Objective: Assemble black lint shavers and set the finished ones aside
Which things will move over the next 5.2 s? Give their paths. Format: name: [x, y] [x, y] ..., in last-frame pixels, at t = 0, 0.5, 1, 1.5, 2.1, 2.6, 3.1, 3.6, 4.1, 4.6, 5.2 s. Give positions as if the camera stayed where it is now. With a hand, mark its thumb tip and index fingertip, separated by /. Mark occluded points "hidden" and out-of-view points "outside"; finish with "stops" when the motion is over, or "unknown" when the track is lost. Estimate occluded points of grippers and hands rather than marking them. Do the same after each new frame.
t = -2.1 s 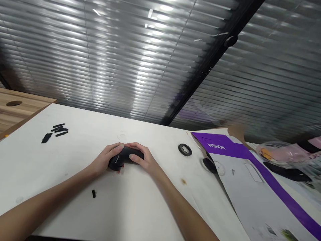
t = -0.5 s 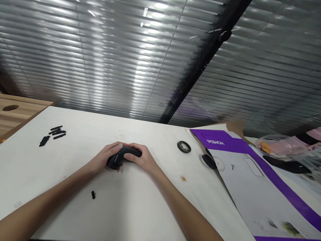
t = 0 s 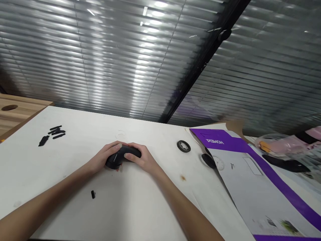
black lint shaver: [122, 155] [122, 146] [123, 144] [127, 146] [127, 146] [127, 146] [126, 147] [126, 147] [128, 144] [135, 135] [140, 150]
left hand: [121, 143]/[129, 147] [115, 134]/[124, 148] [111, 130]/[121, 146] [121, 140]/[122, 159] [124, 143]/[126, 155] [119, 145]/[123, 152] [117, 147]/[122, 158] [116, 147]/[122, 161] [113, 139]/[121, 149] [102, 138]/[96, 143] [113, 134]/[110, 138]
right hand: [123, 154]/[122, 149] [127, 147]/[123, 140] [131, 139]/[128, 150] [134, 138]/[133, 153] [134, 139]/[133, 153] [134, 139]/[133, 154] [133, 140]/[133, 155] [133, 140]/[134, 155] [135, 137]/[134, 154] [141, 136]/[134, 140] [140, 148]/[128, 140]

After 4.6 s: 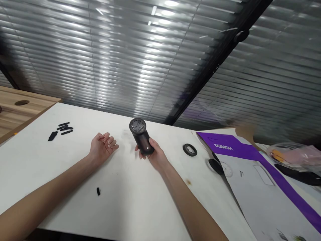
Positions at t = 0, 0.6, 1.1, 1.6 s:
black lint shaver: [141, 136] [145, 151] [138, 158] [131, 168]
left hand: [108, 137]/[101, 141] [119, 133]/[115, 138] [136, 157]/[135, 146] [137, 162]/[133, 157]
right hand: [147, 137]/[139, 140] [146, 150]/[134, 140] [140, 144]/[135, 140] [131, 152]/[133, 147]

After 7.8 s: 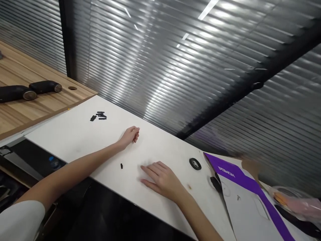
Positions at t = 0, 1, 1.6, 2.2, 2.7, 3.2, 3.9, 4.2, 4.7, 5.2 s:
black lint shaver: [15, 94] [15, 94] [22, 92] [124, 123] [131, 127] [135, 137] [137, 142] [140, 145] [141, 158] [144, 162]
small black plastic piece: [121, 166] [124, 159] [123, 157] hidden hidden hidden [149, 146] stops
right hand: [138, 179]/[136, 168] [124, 159]/[123, 163] [125, 157]/[123, 162] [150, 146]/[147, 149] [150, 145]/[148, 149] [149, 148]/[147, 150] [146, 141]/[135, 154] [142, 143]/[146, 147] [144, 140]/[144, 146] [150, 141]/[147, 151]

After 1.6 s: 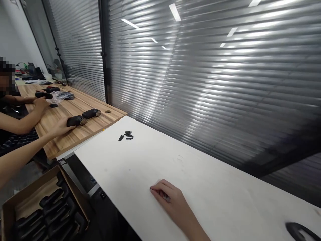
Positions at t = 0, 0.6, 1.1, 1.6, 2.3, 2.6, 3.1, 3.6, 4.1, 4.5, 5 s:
black lint shaver: [76, 121] [148, 147] [158, 151] [163, 164] [166, 173] [172, 177] [174, 198] [178, 205] [177, 201] [170, 182] [168, 174]
small black plastic piece: [151, 189] hidden hidden hidden [187, 181] stops
smoky translucent lint container: hidden hidden hidden hidden hidden hidden hidden hidden [185, 206] [212, 211] [210, 201]
left hand: [80, 124]/[75, 121] [151, 155]/[149, 147] [163, 154]/[160, 146] [166, 165]/[165, 156] [169, 185]/[168, 159] [168, 194]/[172, 168] [167, 217]/[180, 184] [163, 209]/[191, 199] [168, 221]/[187, 194] [168, 203]/[171, 175] [169, 188]/[167, 167]
right hand: [153, 190]/[151, 196] [189, 180]/[186, 184] [188, 179]/[187, 185] [189, 183]/[186, 186] [180, 174]/[166, 188] [174, 174]/[182, 181] [177, 171]/[178, 179] [186, 174]/[184, 189] [205, 174]/[190, 186] [232, 186]/[223, 205] [219, 178]/[213, 191]

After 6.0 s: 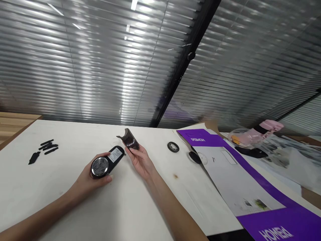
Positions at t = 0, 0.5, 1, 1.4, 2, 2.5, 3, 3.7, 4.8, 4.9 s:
black lint shaver: [108, 162] [108, 162] [107, 162] [107, 162] [107, 162] [108, 163] [109, 163] [110, 169] [108, 170] [107, 168]
smoky translucent lint container: [129, 140] [129, 140] [131, 143] [138, 145] [138, 148] [136, 149] [138, 152] [123, 158] hidden hidden
left hand: [113, 173]/[109, 156] [113, 173]/[110, 157] [113, 172]/[109, 155] [113, 173]/[109, 155] [112, 173]/[108, 155] [113, 174]/[109, 156] [113, 175]/[110, 156] [116, 184]/[115, 158] [114, 176]/[116, 157] [113, 175]/[116, 160]
right hand: [129, 149]/[130, 138] [130, 142]/[130, 144] [125, 148]/[129, 145] [130, 146]/[129, 143] [131, 148]/[129, 146] [129, 148]/[128, 145] [129, 152]/[128, 153] [124, 159]/[114, 152] [104, 187]/[104, 154] [103, 185]/[103, 152]

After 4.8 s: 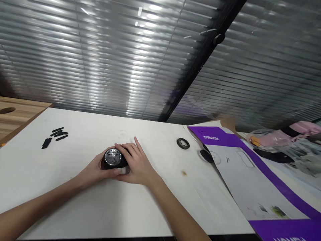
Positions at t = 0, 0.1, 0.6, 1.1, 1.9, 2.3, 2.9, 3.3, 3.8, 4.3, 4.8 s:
black lint shaver: [115, 161] [115, 159] [113, 156] [115, 156] [114, 158] [114, 158] [114, 161] [114, 161] [119, 151] [117, 150] [108, 142]
black battery cover: hidden hidden hidden hidden hidden hidden hidden hidden [125, 163] [122, 170] [122, 169]
left hand: [122, 167]/[124, 149] [121, 166]/[123, 151] [118, 160]/[119, 154] [118, 158]/[115, 161] [116, 152]/[109, 163] [117, 154]/[107, 165] [117, 162]/[117, 156] [117, 163]/[117, 149] [111, 148]/[106, 167] [113, 146]/[104, 161] [96, 131]/[93, 151]
right hand: [112, 176]/[112, 145] [110, 174]/[111, 144] [108, 167]/[112, 146] [110, 175]/[114, 149] [113, 168]/[114, 148] [114, 167]/[115, 156] [123, 169]/[114, 156] [121, 169]/[113, 157] [112, 164]/[117, 150] [110, 162]/[114, 153] [115, 156]/[119, 143]

